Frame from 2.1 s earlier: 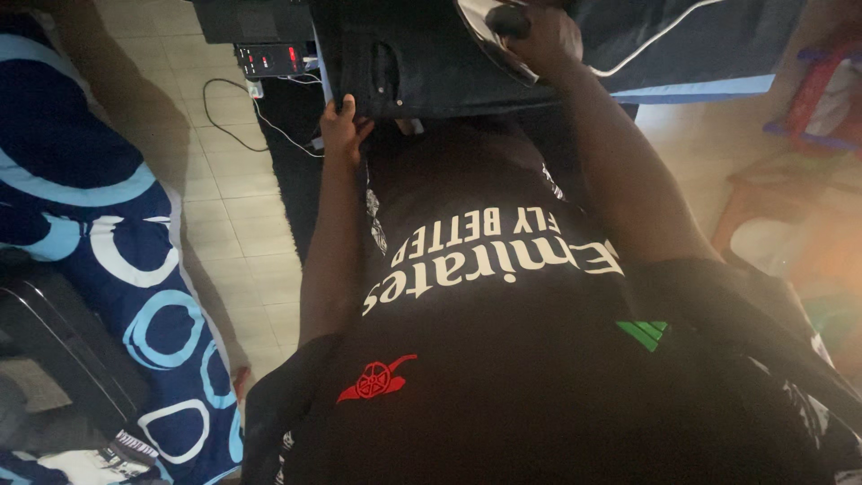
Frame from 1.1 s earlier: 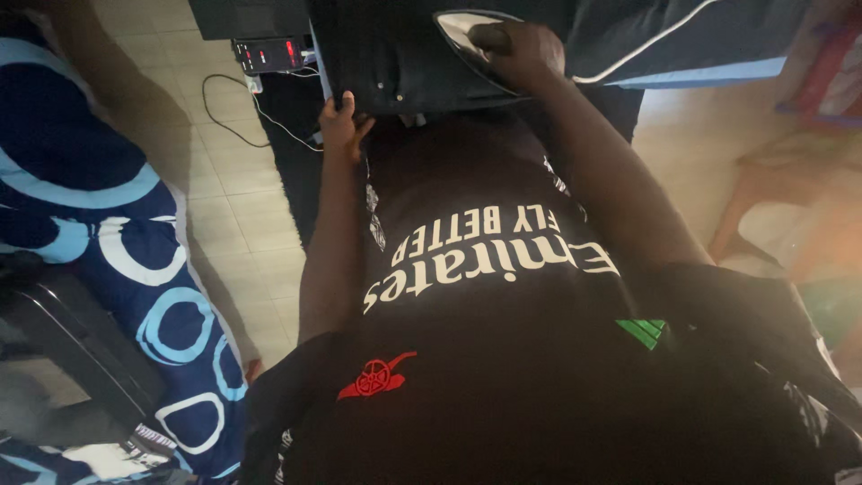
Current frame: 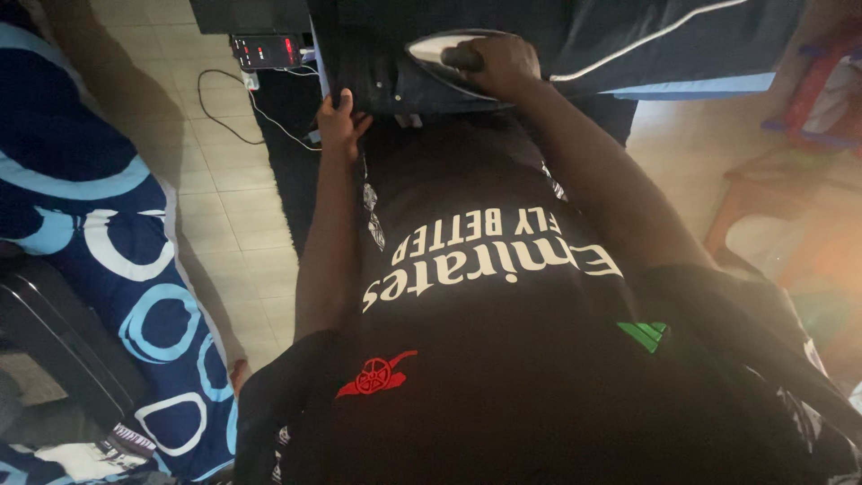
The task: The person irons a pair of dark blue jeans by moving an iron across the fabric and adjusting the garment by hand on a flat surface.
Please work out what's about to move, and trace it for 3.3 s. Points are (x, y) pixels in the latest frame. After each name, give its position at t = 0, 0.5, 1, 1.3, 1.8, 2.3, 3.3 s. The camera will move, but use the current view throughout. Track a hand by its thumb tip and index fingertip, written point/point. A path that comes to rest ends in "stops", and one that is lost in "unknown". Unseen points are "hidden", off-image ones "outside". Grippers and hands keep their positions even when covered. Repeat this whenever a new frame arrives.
clothes iron with white cord: (467, 61) (460, 58) (463, 61) (463, 57) (462, 56) (461, 38) (435, 21)
left hand: (346, 91)/(345, 88) (351, 89)/(350, 85) (355, 85)/(352, 83) (368, 63)/(326, 39) (400, 99)/(374, 40) (402, 96)/(370, 40) (404, 69)/(383, 17)
right hand: (458, 73)/(459, 53) (451, 75)/(451, 49) (458, 72)/(457, 43) (457, 70)/(456, 44) (455, 67)/(454, 42) (456, 53)/(462, 15) (427, 19)/outside

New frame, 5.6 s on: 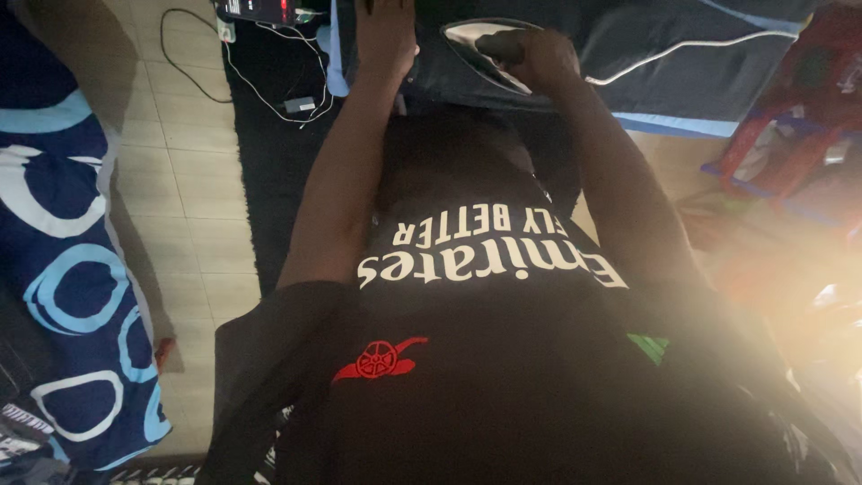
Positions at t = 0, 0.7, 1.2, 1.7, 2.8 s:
clothes iron with white cord: (498, 51) (503, 65) (495, 62) (496, 77) (498, 62)
left hand: (410, 28)/outside (415, 28)/(407, 10) (399, 32)/(395, 2) unknown
right hand: (501, 61)/(504, 34) (504, 78)/(509, 57) (497, 82)/(489, 58) (496, 94)/(487, 63) (494, 84)/(491, 53)

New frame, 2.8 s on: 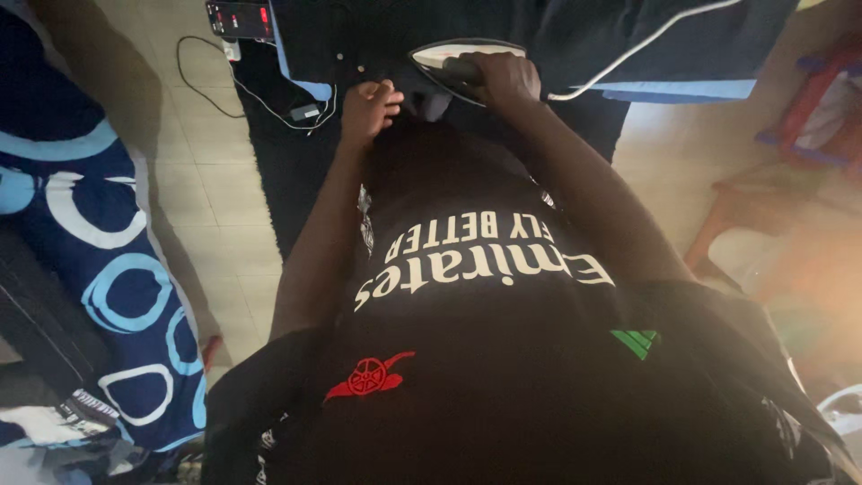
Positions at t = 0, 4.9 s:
clothes iron with white cord: (471, 67) (546, 44)
dark blue jeans: (532, 43) (517, 74)
left hand: (390, 82)/(395, 92) (463, 39)/(454, 6)
right hand: (470, 89)/(464, 59) (537, 17)/(562, 23)

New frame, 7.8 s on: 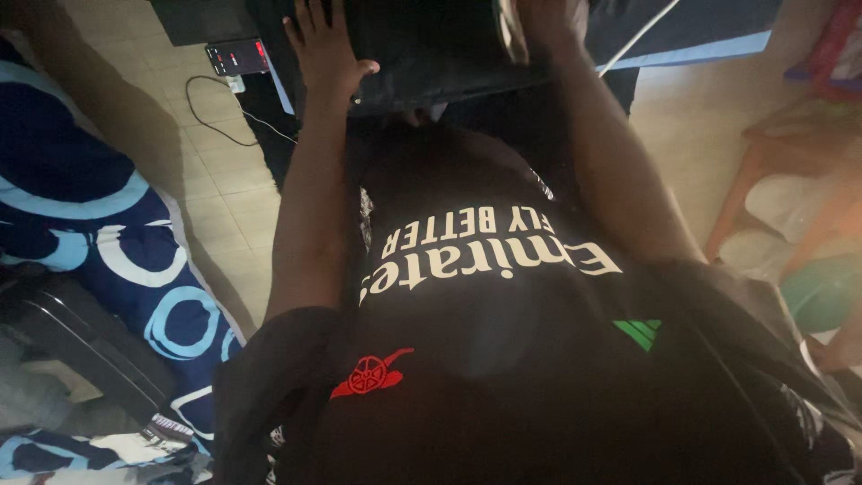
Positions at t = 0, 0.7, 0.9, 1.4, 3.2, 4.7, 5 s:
clothes iron with white cord: hidden (503, 25) (506, 24) (503, 17) (460, 5) hidden (468, 7)
dark blue jeans: (512, 48) (512, 48) (510, 43) (510, 33) (489, 39) (477, 43) (477, 43)
left hand: (377, 67)/outside (362, 63)/(330, 34) (349, 59)/(315, 46) (327, 63)/(313, 64) (257, 19)/(253, 29) (341, 15)/outside (367, 54)/outside

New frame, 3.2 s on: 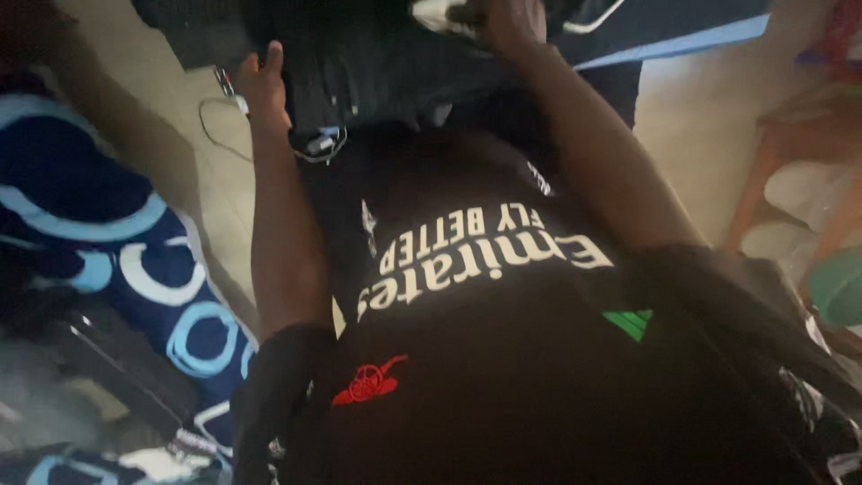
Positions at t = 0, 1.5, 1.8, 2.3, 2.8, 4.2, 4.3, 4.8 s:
clothes iron with white cord: (469, 19) hidden (479, 20) (502, 31) (509, 23) (518, 60) (523, 62) (517, 70)
left hand: (276, 49)/(272, 60) (355, 39)/(317, 6) (382, 73)/(340, 13) (350, 89)/(298, 40) (345, 95)/(286, 40) (367, 64)/(343, 34) (384, 63)/(359, 19) (385, 74)/outside

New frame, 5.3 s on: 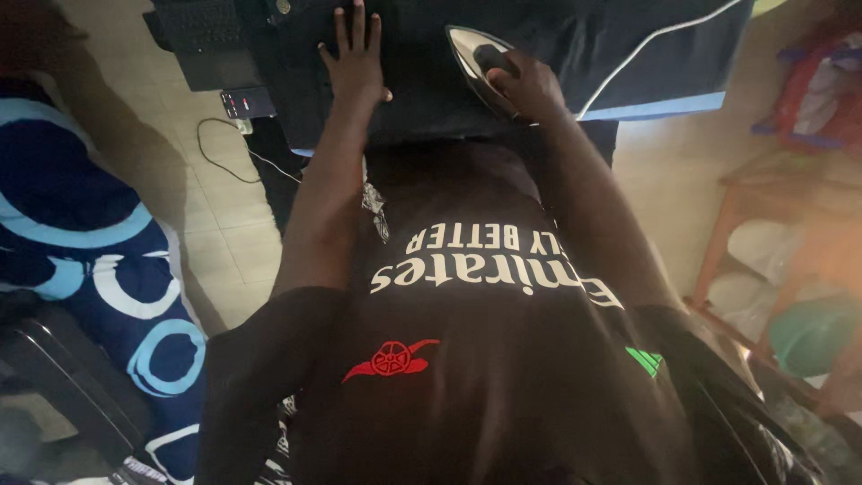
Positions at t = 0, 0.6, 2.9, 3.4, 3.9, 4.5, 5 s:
clothes iron with white cord: (494, 67) (548, 69) hidden hidden (545, 39) (548, 50) (542, 64)
left hand: (388, 90)/(375, 14) (385, 95)/(370, 18) (392, 93)/(380, 16) (390, 94)/(378, 22) (386, 90)/(372, 16) (393, 85)/(371, 2) (400, 75)/outside
right hand: (490, 77)/(500, 62) (540, 75)/(548, 59) unknown

